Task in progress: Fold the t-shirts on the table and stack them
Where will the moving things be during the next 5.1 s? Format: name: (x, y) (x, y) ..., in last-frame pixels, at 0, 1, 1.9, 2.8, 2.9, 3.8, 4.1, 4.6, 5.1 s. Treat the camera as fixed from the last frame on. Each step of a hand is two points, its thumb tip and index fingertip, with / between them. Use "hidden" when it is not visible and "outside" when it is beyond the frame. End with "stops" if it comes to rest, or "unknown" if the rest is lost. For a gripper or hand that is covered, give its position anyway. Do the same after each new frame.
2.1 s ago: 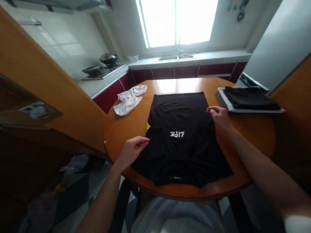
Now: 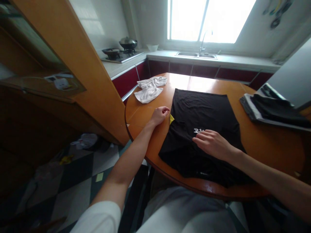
left hand: (168, 111)/(170, 112) (176, 116)/(180, 117) (184, 125)/(186, 118) (190, 136)/(185, 123) (190, 137)/(186, 123) (181, 128)/(177, 118) (181, 124)/(180, 115) (188, 139)/(190, 128) (188, 140)/(190, 128)
right hand: (197, 142)/(196, 144) (184, 122)/(184, 119) (203, 146)/(198, 146) (228, 153)/(226, 139) (227, 153)/(225, 139) (256, 146)/(251, 136) (252, 148)/(248, 141) (253, 146)/(246, 142) (252, 145)/(246, 142)

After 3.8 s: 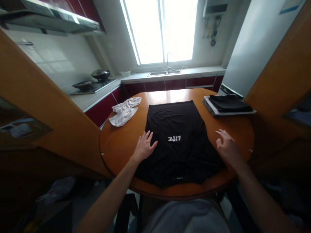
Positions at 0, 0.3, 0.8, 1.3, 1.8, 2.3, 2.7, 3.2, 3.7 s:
left hand: (157, 141)/(153, 133) (154, 138)/(153, 130) (163, 150)/(164, 139) (164, 152)/(164, 139) (161, 147)/(163, 137) (157, 141)/(159, 140) (130, 135)/(131, 130) (138, 138)/(141, 137) (141, 139)/(145, 138)
right hand: (217, 138)/(213, 131) (217, 141)/(214, 135) (216, 139)/(214, 137) (216, 138)/(214, 137) (216, 138)/(214, 137) (221, 136)/(216, 135) (209, 131)/(206, 127) (161, 134)/(159, 134) (156, 135)/(157, 134)

